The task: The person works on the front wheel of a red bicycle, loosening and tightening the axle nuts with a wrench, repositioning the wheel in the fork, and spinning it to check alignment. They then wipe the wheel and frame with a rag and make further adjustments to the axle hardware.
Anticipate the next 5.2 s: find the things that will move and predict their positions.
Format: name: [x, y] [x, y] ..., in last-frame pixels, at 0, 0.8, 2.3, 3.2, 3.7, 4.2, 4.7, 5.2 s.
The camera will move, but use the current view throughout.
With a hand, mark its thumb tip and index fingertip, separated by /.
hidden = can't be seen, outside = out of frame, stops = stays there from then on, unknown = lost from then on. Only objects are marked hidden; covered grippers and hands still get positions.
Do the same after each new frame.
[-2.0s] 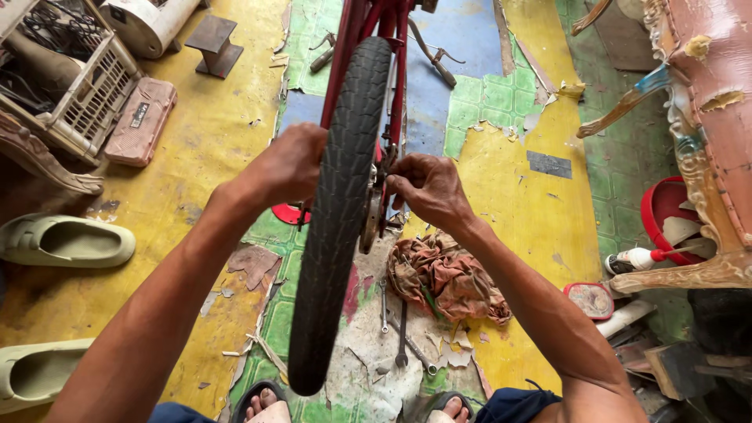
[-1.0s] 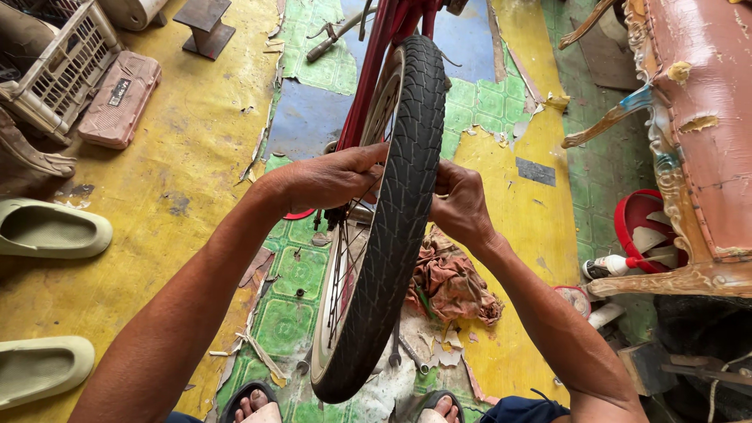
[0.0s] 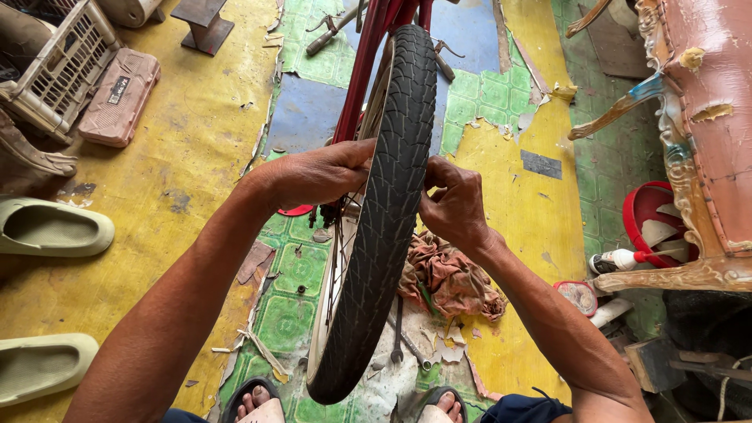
left hand: [375, 179]/[401, 166] [386, 174]/[403, 167] [387, 160]/[409, 130] [383, 164]/[398, 162] [378, 165]/[386, 167] [375, 162]/[380, 177] [380, 162]/[394, 171] [365, 166]/[368, 168]
right hand: [412, 180]/[411, 176] [414, 175]/[412, 177] [428, 174]/[423, 182] [415, 100]/[411, 106] [424, 66]/[414, 77] [445, 51]/[445, 71] [429, 112]/[434, 80] [413, 146]/[419, 136]

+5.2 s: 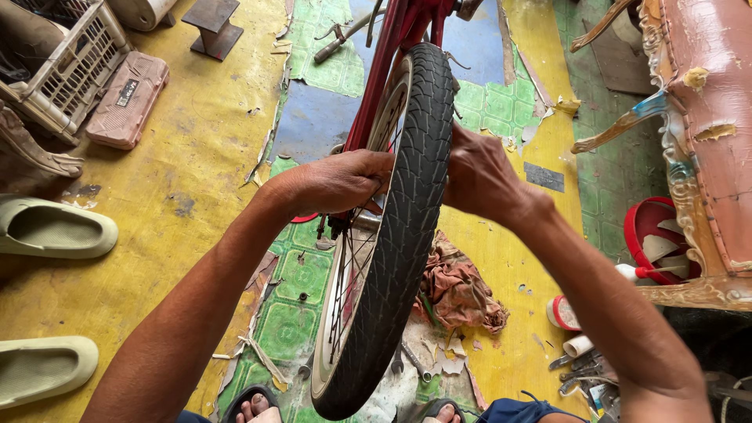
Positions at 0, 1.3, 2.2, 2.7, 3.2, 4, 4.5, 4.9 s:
left hand: [375, 190]/[379, 193] [386, 185]/[379, 194] [387, 188]/[384, 197] [392, 180]/[399, 192] [392, 181]/[399, 188] [401, 179]/[416, 183] [382, 185]/[385, 191] [382, 188]/[388, 194]
right hand: [423, 173]/[429, 163] [431, 164]/[426, 152] [425, 174]/[427, 155] [422, 178]/[425, 156] [428, 161]/[417, 149] [429, 167]/[431, 161] [442, 126]/[441, 141] [440, 115]/[436, 123]

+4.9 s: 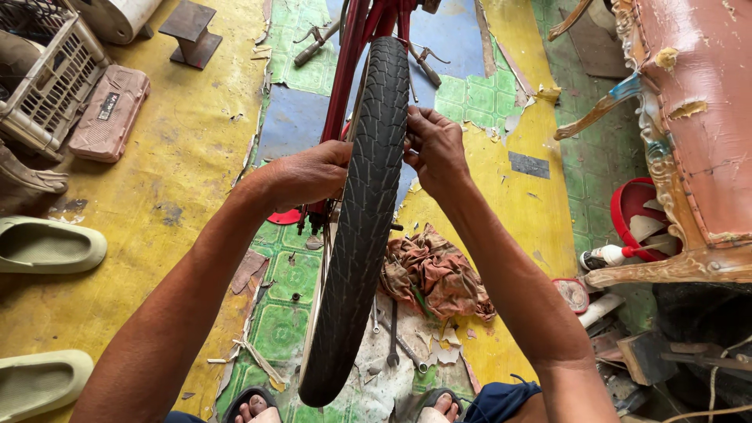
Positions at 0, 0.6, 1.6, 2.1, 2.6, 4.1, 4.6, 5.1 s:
left hand: [358, 183]/[364, 188] [360, 184]/[366, 188] [367, 182]/[369, 190] [367, 185]/[370, 192] [367, 184]/[371, 190] [316, 147]/[343, 118] [330, 161]/[367, 115] [345, 156]/[375, 112]
right hand: [410, 109]/[408, 117] [406, 112]/[401, 122] [395, 113]/[390, 120] [402, 114]/[394, 121] [400, 118]/[393, 123] [395, 208]/[385, 199] [386, 208]/[394, 216] [385, 208]/[390, 227]

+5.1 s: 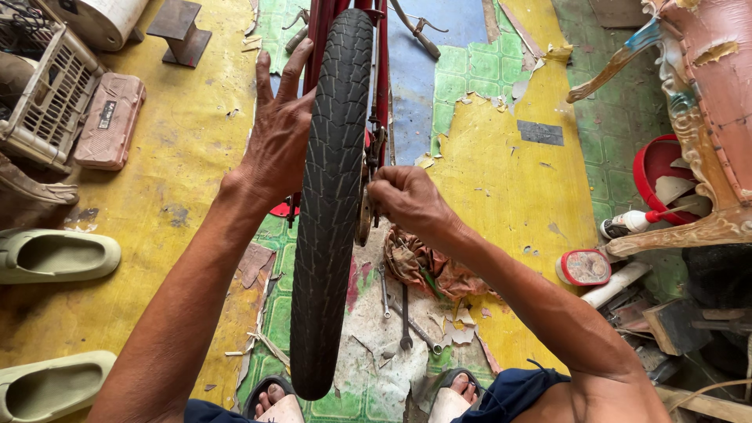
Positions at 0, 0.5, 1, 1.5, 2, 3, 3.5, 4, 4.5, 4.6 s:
left hand: [324, 135]/[348, 84] [303, 126]/[341, 76] [322, 127]/[344, 99] [309, 123]/[329, 102] [306, 119]/[323, 82] [294, 129]/[281, 84] [410, 226]/[402, 183] [400, 182]/[393, 164] [394, 172]/[388, 164] [393, 173]/[388, 164]
right hand: [371, 186]/[378, 206] [373, 192]/[381, 207] [369, 191]/[377, 211] [373, 182]/[380, 198] [369, 188]/[378, 204] [381, 173]/[388, 193] [392, 170]/[398, 190] [385, 174]/[387, 194] [389, 164]/[400, 116] [387, 164]/[397, 117]

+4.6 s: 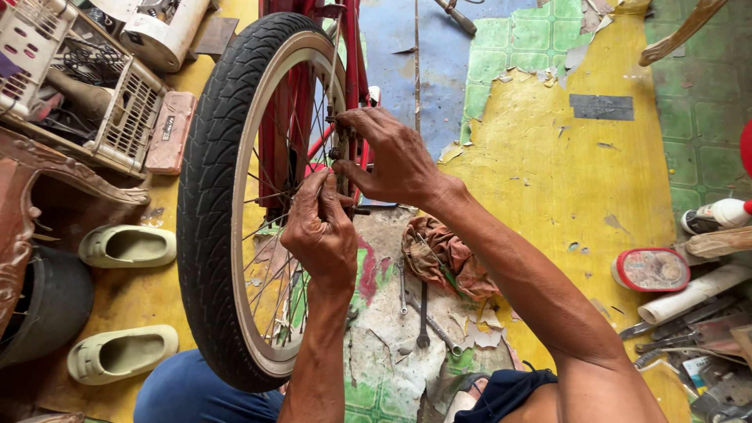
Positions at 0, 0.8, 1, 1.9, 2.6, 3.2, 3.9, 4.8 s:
small silver combination wrench: [402, 287] [402, 287] [402, 287] [402, 287] [402, 287] [402, 293] [413, 189] [339, 124]
left hand: [331, 178]/[327, 170] [328, 178]/[330, 164] [329, 178]/[339, 166] [326, 164]/[341, 187] [332, 165]/[342, 179] [329, 172]/[340, 176] [329, 173]/[340, 177] [322, 174]/[335, 176]
right hand: [339, 167]/[342, 118] [336, 162]/[342, 116] [337, 160]/[341, 117] [341, 159]/[341, 116] [394, 178]/[398, 158] [412, 301]/[407, 296] [404, 195]/[401, 191] [310, 136]/[333, 136]

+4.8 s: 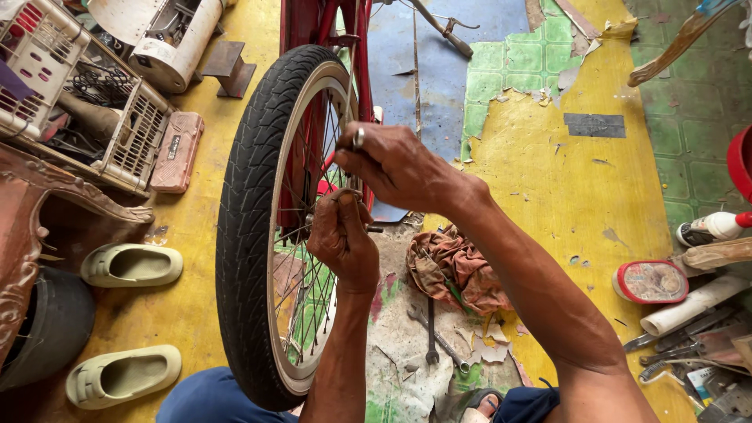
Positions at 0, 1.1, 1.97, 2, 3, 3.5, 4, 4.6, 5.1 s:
small silver combination wrench: [357, 146] [346, 167] [378, 118] [380, 116] [340, 158] [375, 120] [353, 147] [378, 121] [360, 152]
right hand: [337, 160]/[357, 159] [329, 174]/[339, 167] [376, 96]/[369, 118] [379, 95]/[371, 116] [327, 171]/[342, 163] [375, 96]/[367, 118] [337, 159]/[345, 154] [375, 96]/[369, 116] [341, 161]/[349, 155]

